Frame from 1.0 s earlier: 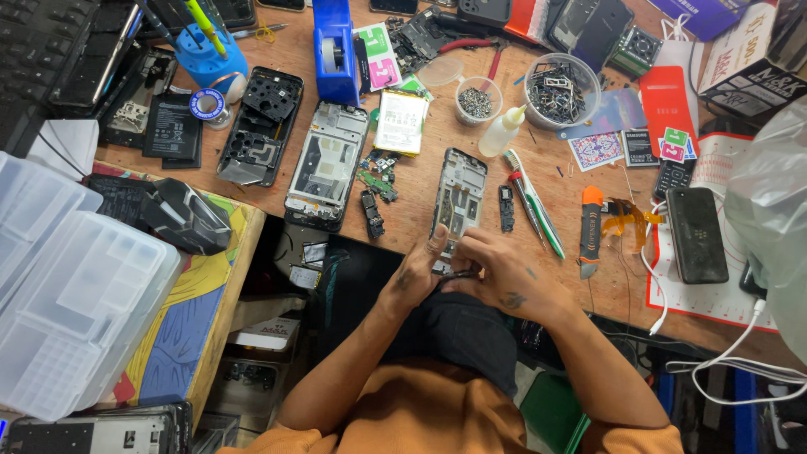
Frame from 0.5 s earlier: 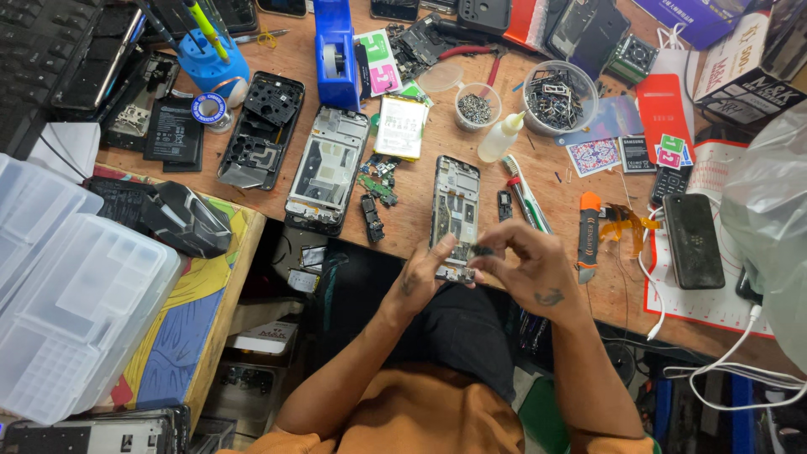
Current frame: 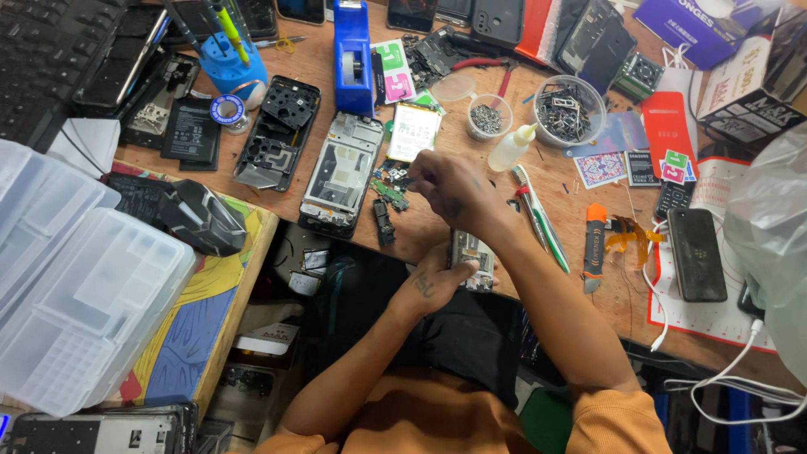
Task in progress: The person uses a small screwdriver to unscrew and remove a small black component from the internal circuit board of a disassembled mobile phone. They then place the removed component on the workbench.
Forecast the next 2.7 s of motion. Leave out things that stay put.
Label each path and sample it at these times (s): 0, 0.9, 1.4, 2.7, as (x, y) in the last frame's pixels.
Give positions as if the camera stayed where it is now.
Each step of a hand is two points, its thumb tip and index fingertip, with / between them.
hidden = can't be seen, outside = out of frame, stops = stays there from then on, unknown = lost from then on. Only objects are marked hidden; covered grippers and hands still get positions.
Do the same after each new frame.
disassembled phone frame: (473, 250) (476, 231) (475, 239) (454, 227)
left hand: (473, 264)/(483, 261) (476, 280)/(487, 246) (445, 230)/(494, 233) (422, 222)/(473, 219)
right hand: (412, 187)/(415, 177) (493, 235)/(511, 226) (505, 230)/(505, 231) (489, 250)/(501, 253)

